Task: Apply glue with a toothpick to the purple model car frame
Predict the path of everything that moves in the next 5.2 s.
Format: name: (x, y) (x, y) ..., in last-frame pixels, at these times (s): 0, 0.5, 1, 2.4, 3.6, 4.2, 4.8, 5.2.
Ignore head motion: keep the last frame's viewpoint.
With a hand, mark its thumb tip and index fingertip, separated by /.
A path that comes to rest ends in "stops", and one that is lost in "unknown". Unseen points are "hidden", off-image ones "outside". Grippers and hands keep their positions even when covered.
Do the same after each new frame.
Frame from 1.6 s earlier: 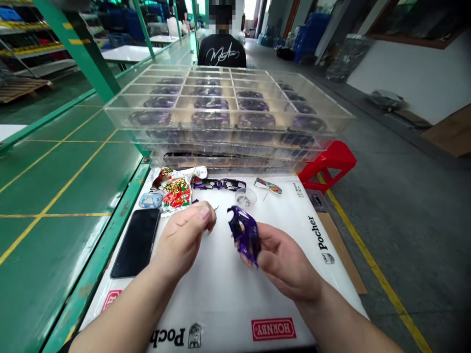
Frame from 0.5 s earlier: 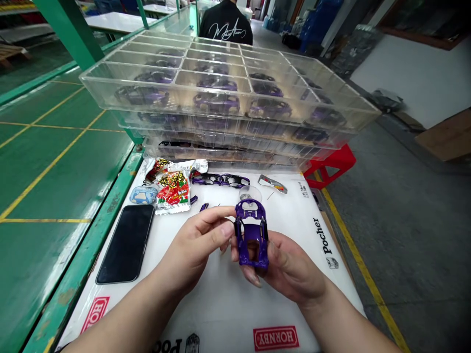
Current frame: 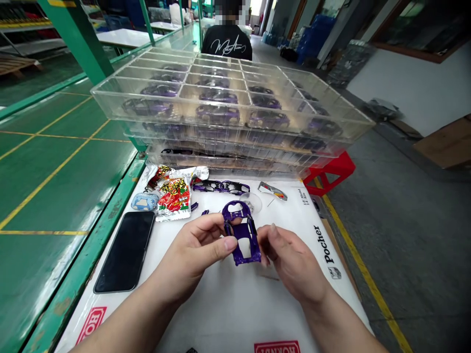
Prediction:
purple model car frame: (241, 232) (248, 239) (248, 238) (268, 272) (251, 244) (253, 249) (251, 244) (249, 242)
left hand: (239, 240)/(241, 225) (252, 251)/(252, 235) (250, 240)/(250, 231) (259, 269)/(268, 252) (256, 257)/(252, 233) (252, 254)/(254, 236) (251, 249)/(250, 232) (252, 246)/(249, 231)
right hand: (268, 226)/(251, 248) (269, 227)/(257, 229) (268, 228)/(259, 217) (264, 228)/(261, 244) (260, 238)/(256, 230) (266, 242)/(255, 230) (265, 234)/(256, 227) (269, 228)/(259, 222)

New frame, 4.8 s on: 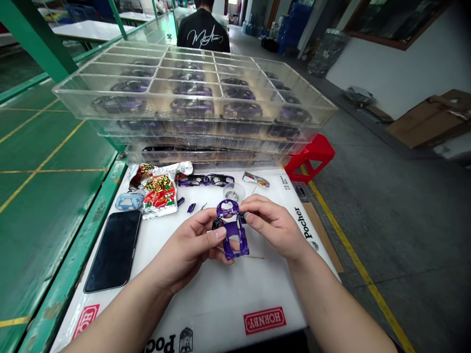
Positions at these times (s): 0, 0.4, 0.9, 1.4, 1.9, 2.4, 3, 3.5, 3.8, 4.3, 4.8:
wooden toothpick: (254, 188) (254, 188) (254, 188) (254, 188) (256, 188) (252, 181) (239, 189) (240, 191) (241, 189) (242, 187) (244, 187)
left hand: (230, 232)/(232, 218) (231, 229)/(231, 217) (236, 234)/(231, 222) (236, 240)/(236, 227) (234, 229)/(235, 224) (237, 229)/(238, 226) (237, 229)/(238, 226) (236, 229)/(237, 225) (236, 228)/(236, 226) (231, 223)/(230, 219) (230, 222)/(228, 220)
right hand: (244, 218)/(236, 213) (247, 212)/(240, 208) (283, 173)/(275, 182) (260, 181)/(258, 183) (258, 187)/(256, 188) (260, 181)/(260, 183) (245, 188)/(245, 192) (244, 190)/(243, 193) (247, 187)/(246, 190) (250, 182)/(252, 185) (252, 181)/(255, 184)

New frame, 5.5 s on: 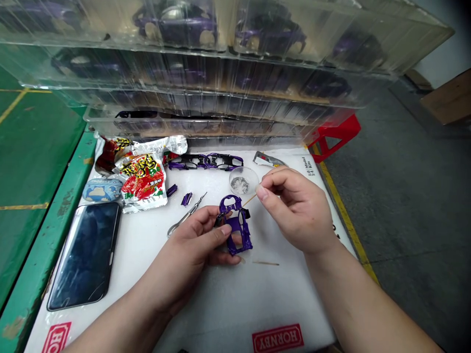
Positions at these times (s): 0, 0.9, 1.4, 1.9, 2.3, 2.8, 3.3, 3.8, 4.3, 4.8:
wooden toothpick: (251, 198) (250, 200) (250, 200) (254, 196) (251, 182) (251, 182) (255, 179) (247, 200) (233, 215) (231, 215)
left hand: (237, 226)/(234, 218) (238, 225)/(233, 218) (236, 224)/(234, 218) (238, 225)/(234, 219) (243, 231)/(239, 225) (243, 232)/(239, 226) (244, 232)/(240, 227) (244, 232)/(240, 225) (244, 235)/(241, 225) (248, 236)/(242, 224)
right hand: (258, 190)/(261, 196) (258, 191)/(260, 197) (257, 192)/(259, 198) (264, 186)/(266, 192) (259, 177)/(258, 181) (257, 179)/(256, 182) (264, 173)/(263, 177) (260, 194)/(262, 196) (245, 208)/(245, 212) (243, 209)/(243, 212)

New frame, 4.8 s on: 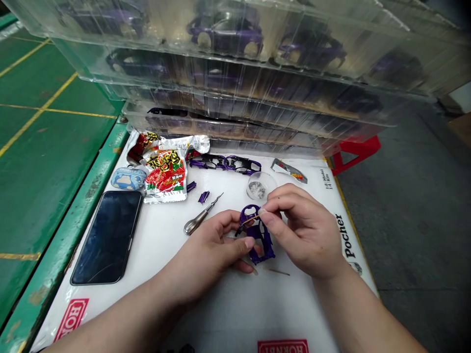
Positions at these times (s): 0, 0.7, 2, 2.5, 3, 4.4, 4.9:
purple model car frame: (255, 233) (257, 233) (256, 234) (257, 235) (257, 235) (270, 241) (277, 231)
wooden toothpick: (252, 218) (260, 215) (284, 183) (283, 183) (281, 185) (291, 185) (291, 185)
left hand: (268, 240)/(259, 228) (266, 238)/(257, 228) (264, 237)/(256, 226) (265, 239)/(255, 225) (265, 239)/(254, 225) (276, 252)/(257, 225) (272, 244)/(262, 228)
right hand: (264, 213)/(264, 216) (273, 209)/(274, 213) (293, 179)/(287, 179) (293, 180)/(288, 181) (289, 182)/(285, 182) (284, 211)/(277, 221) (307, 200)/(289, 209)

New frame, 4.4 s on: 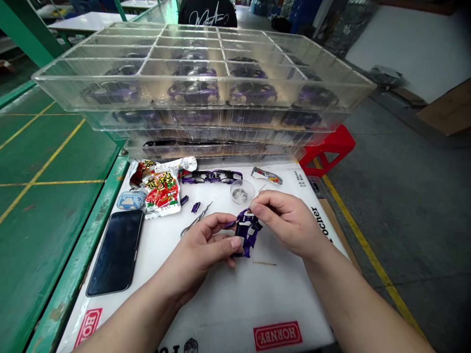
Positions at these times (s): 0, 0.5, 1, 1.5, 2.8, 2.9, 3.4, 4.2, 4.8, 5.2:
purple model car frame: (245, 232) (249, 224) (249, 225) (222, 200) (247, 232) (247, 232) (246, 235) (247, 235) (246, 235) (245, 231)
wooden toothpick: (264, 263) (264, 263) (264, 263) hidden (260, 222) (260, 220) (260, 214) (252, 216) (252, 213) (248, 213)
left hand: (247, 239)/(239, 223) (244, 233)/(242, 225) (245, 237)/(247, 228) (228, 222)/(221, 202) (250, 245)/(249, 220) (251, 245)/(249, 220) (251, 246)/(251, 221) (250, 247)/(247, 222) (250, 244)/(249, 221) (248, 238)/(248, 216)
right hand: (249, 206)/(250, 216) (262, 196)/(258, 206) (261, 197)/(256, 206) unknown

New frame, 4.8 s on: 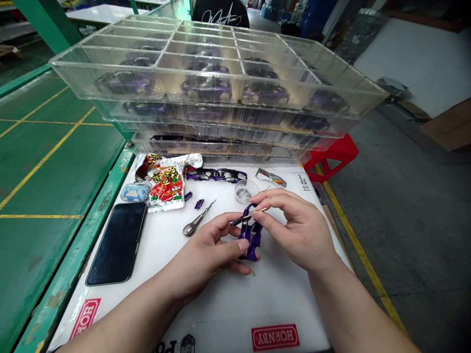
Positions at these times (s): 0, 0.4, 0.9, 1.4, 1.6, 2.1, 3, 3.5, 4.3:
purple model car frame: (250, 233) (249, 230) (248, 226) (247, 230) (248, 231) (250, 236) (249, 238) (247, 238) (244, 223)
wooden toothpick: (256, 213) (255, 212) (260, 209) (262, 209) (264, 209) (266, 210) (264, 211) (263, 213) (262, 215)
left hand: (255, 242)/(253, 220) (252, 237)/(252, 215) (247, 229)/(247, 210) (239, 223)/(248, 219) (241, 225)/(249, 222) (244, 228)/(250, 226) (250, 230)/(245, 231) (252, 229)/(246, 231) (249, 234)/(239, 213)

